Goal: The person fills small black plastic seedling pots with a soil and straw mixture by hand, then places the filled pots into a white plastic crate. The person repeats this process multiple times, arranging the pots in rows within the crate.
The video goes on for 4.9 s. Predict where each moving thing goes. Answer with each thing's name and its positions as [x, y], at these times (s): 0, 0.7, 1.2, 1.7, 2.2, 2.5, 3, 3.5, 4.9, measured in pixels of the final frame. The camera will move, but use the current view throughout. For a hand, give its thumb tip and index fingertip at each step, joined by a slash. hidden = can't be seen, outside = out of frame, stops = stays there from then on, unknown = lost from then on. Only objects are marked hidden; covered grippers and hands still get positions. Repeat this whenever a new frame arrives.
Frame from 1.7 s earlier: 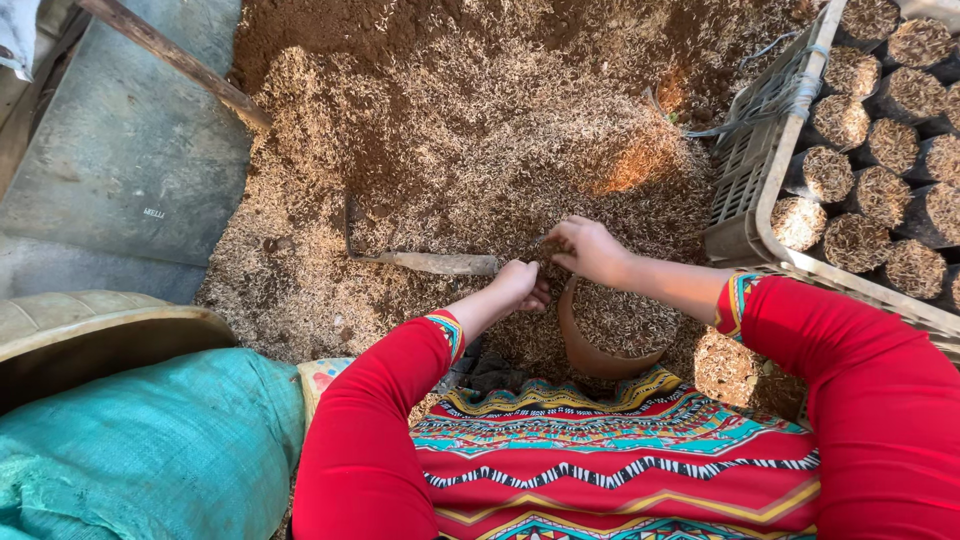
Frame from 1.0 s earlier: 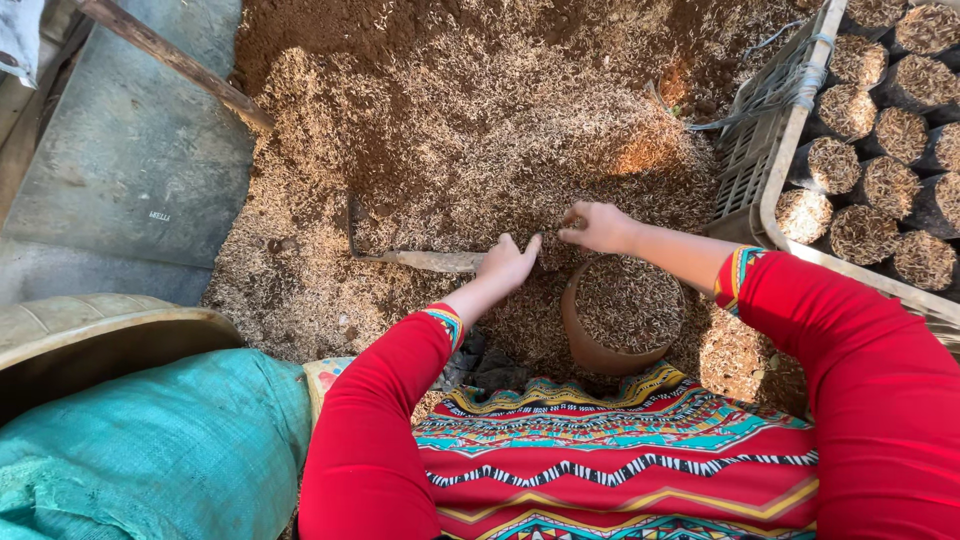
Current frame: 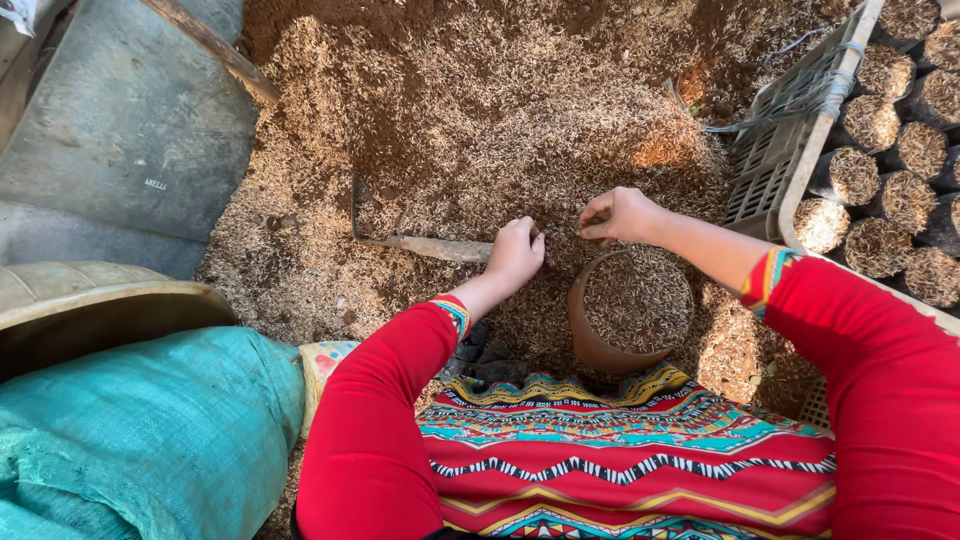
small black plastic seedling pot: [559, 247] [556, 248] [553, 245] [550, 246] [556, 242] [552, 241] [609, 255] [617, 289] [623, 279]
left hand: [541, 235]/[533, 235] [540, 238]/[532, 232] [540, 235]/[524, 230] [538, 230]/[536, 231] [536, 236]/[519, 234] [530, 230]/[518, 229] [588, 240]/[581, 249] [604, 267]/[594, 266] [608, 262]/[594, 262]
right hand: [585, 236]/[581, 227] [572, 241]/[557, 235] [571, 235]/[561, 221] [563, 249]/[551, 241] [583, 240]/[573, 218] [582, 253]/[578, 242] [617, 242]/[608, 222] [635, 292]/[620, 276] [673, 260]/[658, 239]

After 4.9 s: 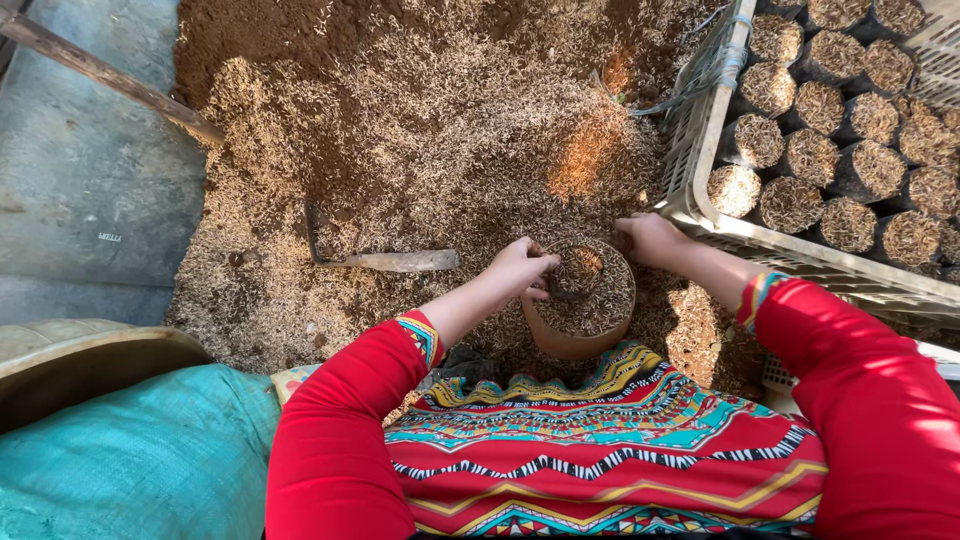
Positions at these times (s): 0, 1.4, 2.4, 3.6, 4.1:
small black plastic seedling pot: [576, 272] [566, 284] [564, 290] [574, 296] [570, 306]
left hand: [558, 258]/[547, 259] [555, 263]/[548, 267] [559, 262]/[552, 270] [561, 283]/[554, 305] [559, 289]/[551, 309]
right hand: [628, 246]/[612, 228] [588, 310]/[563, 292] [579, 305]/[566, 287] [584, 293]/[570, 278] [595, 317]/[571, 296]

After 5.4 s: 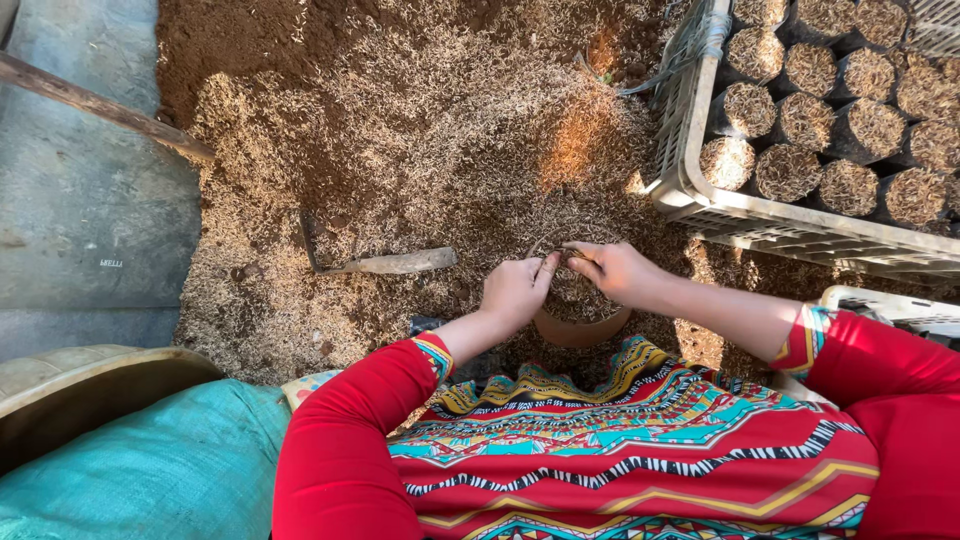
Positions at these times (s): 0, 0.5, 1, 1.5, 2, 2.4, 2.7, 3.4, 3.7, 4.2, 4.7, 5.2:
small black plastic seedling pot: [566, 272] [567, 271] [564, 270] [560, 259] [557, 262] [548, 251] [552, 251] [569, 281] [566, 279] [563, 278] [566, 267] [564, 265]
left hand: [558, 257]/[539, 282] [554, 250]/[545, 285] [553, 250]/[536, 273] [544, 246]/[526, 266] [545, 245]/[530, 262] [530, 225]/[516, 252] [537, 236]/[522, 251] [559, 278]/[565, 301] [555, 280]/[566, 300] [548, 277]/[561, 296] [553, 273]/[547, 293] [549, 255]/[529, 276]
right hand: [570, 267]/[565, 247] [572, 254]/[564, 243] [569, 254]/[561, 236] [574, 247]/[565, 219] [580, 253]/[565, 238] [591, 310]/[575, 284] [596, 307]/[583, 291] [578, 272]/[561, 252] [573, 280]/[560, 267] [579, 282]/[554, 271] [587, 244]/[560, 235] [565, 250]/[567, 247]

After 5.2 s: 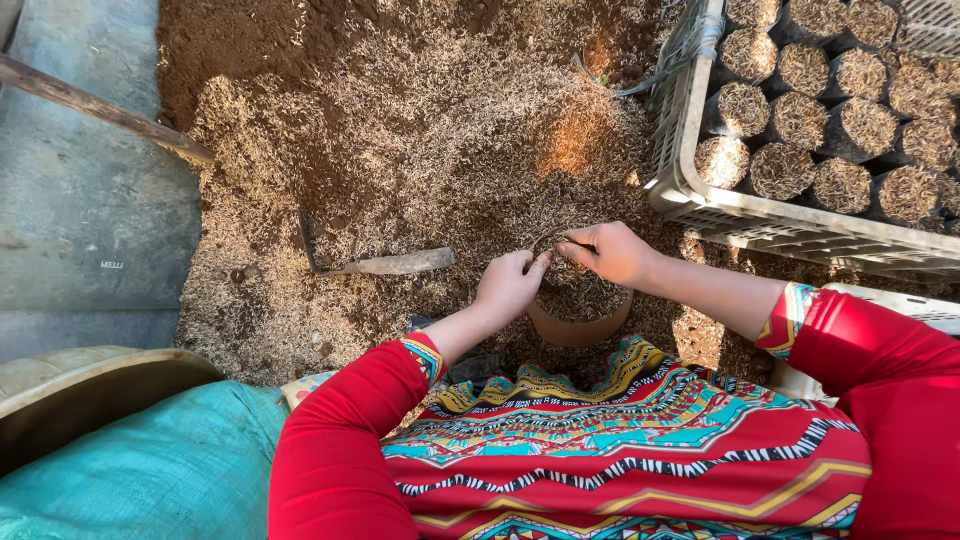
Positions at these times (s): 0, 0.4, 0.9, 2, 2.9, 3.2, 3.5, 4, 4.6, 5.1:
small black plastic seedling pot: [562, 266] [560, 261] [557, 261] [690, 183] [917, 58] [924, 58] [917, 65] [912, 65] [920, 55] [932, 57]
left hand: [547, 255]/[528, 277] [524, 231]/[515, 246] [539, 240]/[525, 238] [576, 236]/[566, 263] [569, 265]/[556, 288] [566, 273]/[553, 294] [567, 282]/[547, 295] [568, 286]/[548, 298] stops
right hand: [563, 250]/[565, 247] [606, 252]/[591, 241] [584, 253]/[591, 237] [724, 173]/[707, 193] outside outside [951, 78]/[959, 94] [947, 70]/[958, 82] [938, 54]/outside [929, 50]/[942, 54]

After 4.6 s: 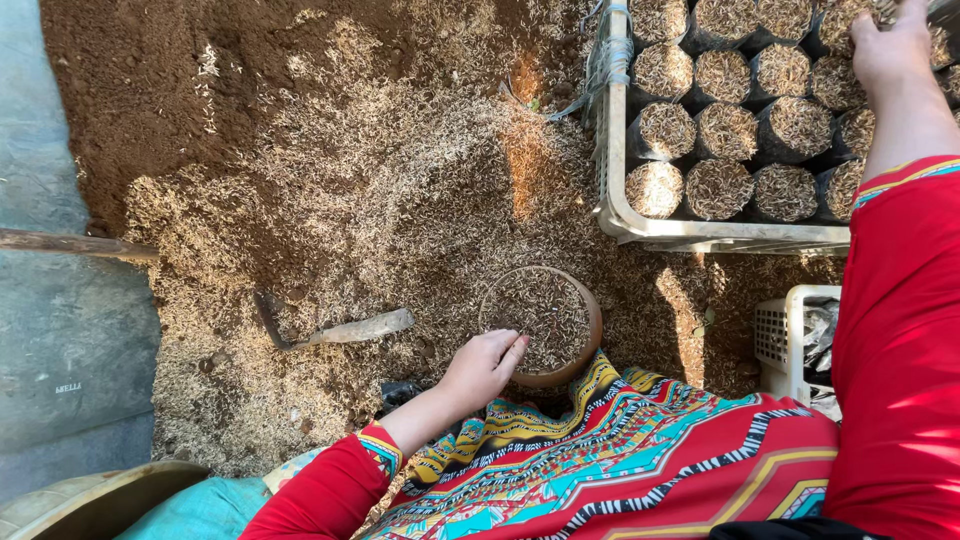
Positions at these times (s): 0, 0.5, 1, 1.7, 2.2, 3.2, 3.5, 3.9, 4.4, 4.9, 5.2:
small black plastic seedling pot: [846, 25] [859, 22] [893, 23] [811, 34] [562, 178] [500, 215] [489, 217] [496, 222] [533, 273] [524, 317] [530, 319]
left hand: [526, 343]/[512, 356] [526, 345]/[513, 358] [525, 343]/[513, 356] [549, 306]/[540, 310] [533, 240]/[511, 226] [480, 258]/[473, 237] [505, 269]/[467, 224] [495, 269]/[464, 216] [502, 275]/[492, 267] [512, 300]/[506, 306] [512, 301]/[504, 309]
right hand: [863, 23]/outside [855, 16]/[869, 17] [903, 18]/[919, 17] [800, 34]/[798, 27] [595, 119]/[587, 130] [535, 176]/[537, 192] [524, 198]/[534, 205] [515, 208]/[517, 187] [539, 268]/[523, 254] [539, 325]/[520, 306] [552, 312]/[522, 303]

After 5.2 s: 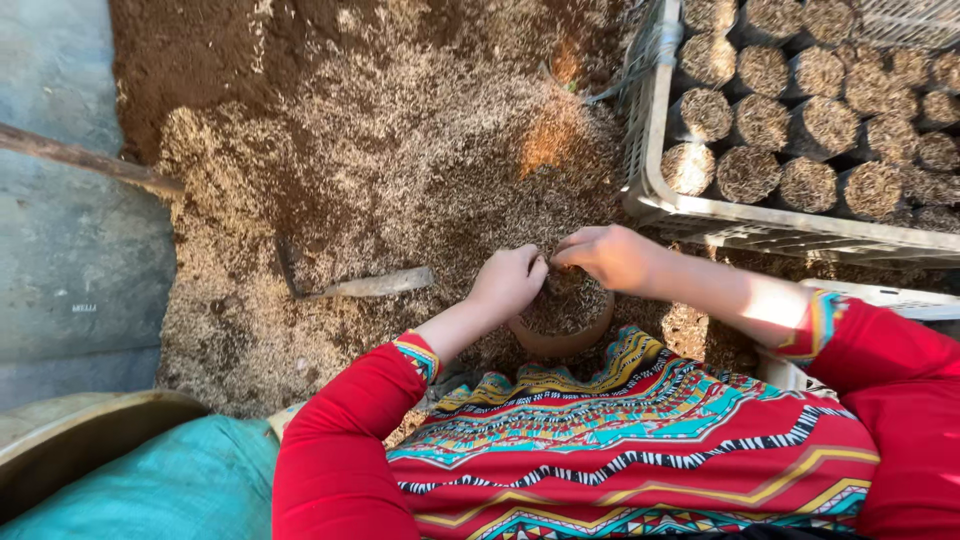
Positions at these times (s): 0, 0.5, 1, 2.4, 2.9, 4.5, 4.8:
small black plastic seedling pot: [559, 274] [586, 257] [919, 10] [887, 44] [883, 49] [900, 62] [938, 173]
left hand: [543, 257]/[533, 266] [570, 236]/[563, 254] [582, 249]/[566, 268] [557, 282]/[546, 296] [560, 290]/[542, 300] [568, 319]/[548, 320] [592, 354]/[582, 346]
right hand: [583, 268]/[555, 256] [589, 234]/[589, 234] [941, 7]/[939, 9] [868, 52]/[912, 37] [867, 55]/[902, 49] [927, 53]/outside [941, 172]/outside

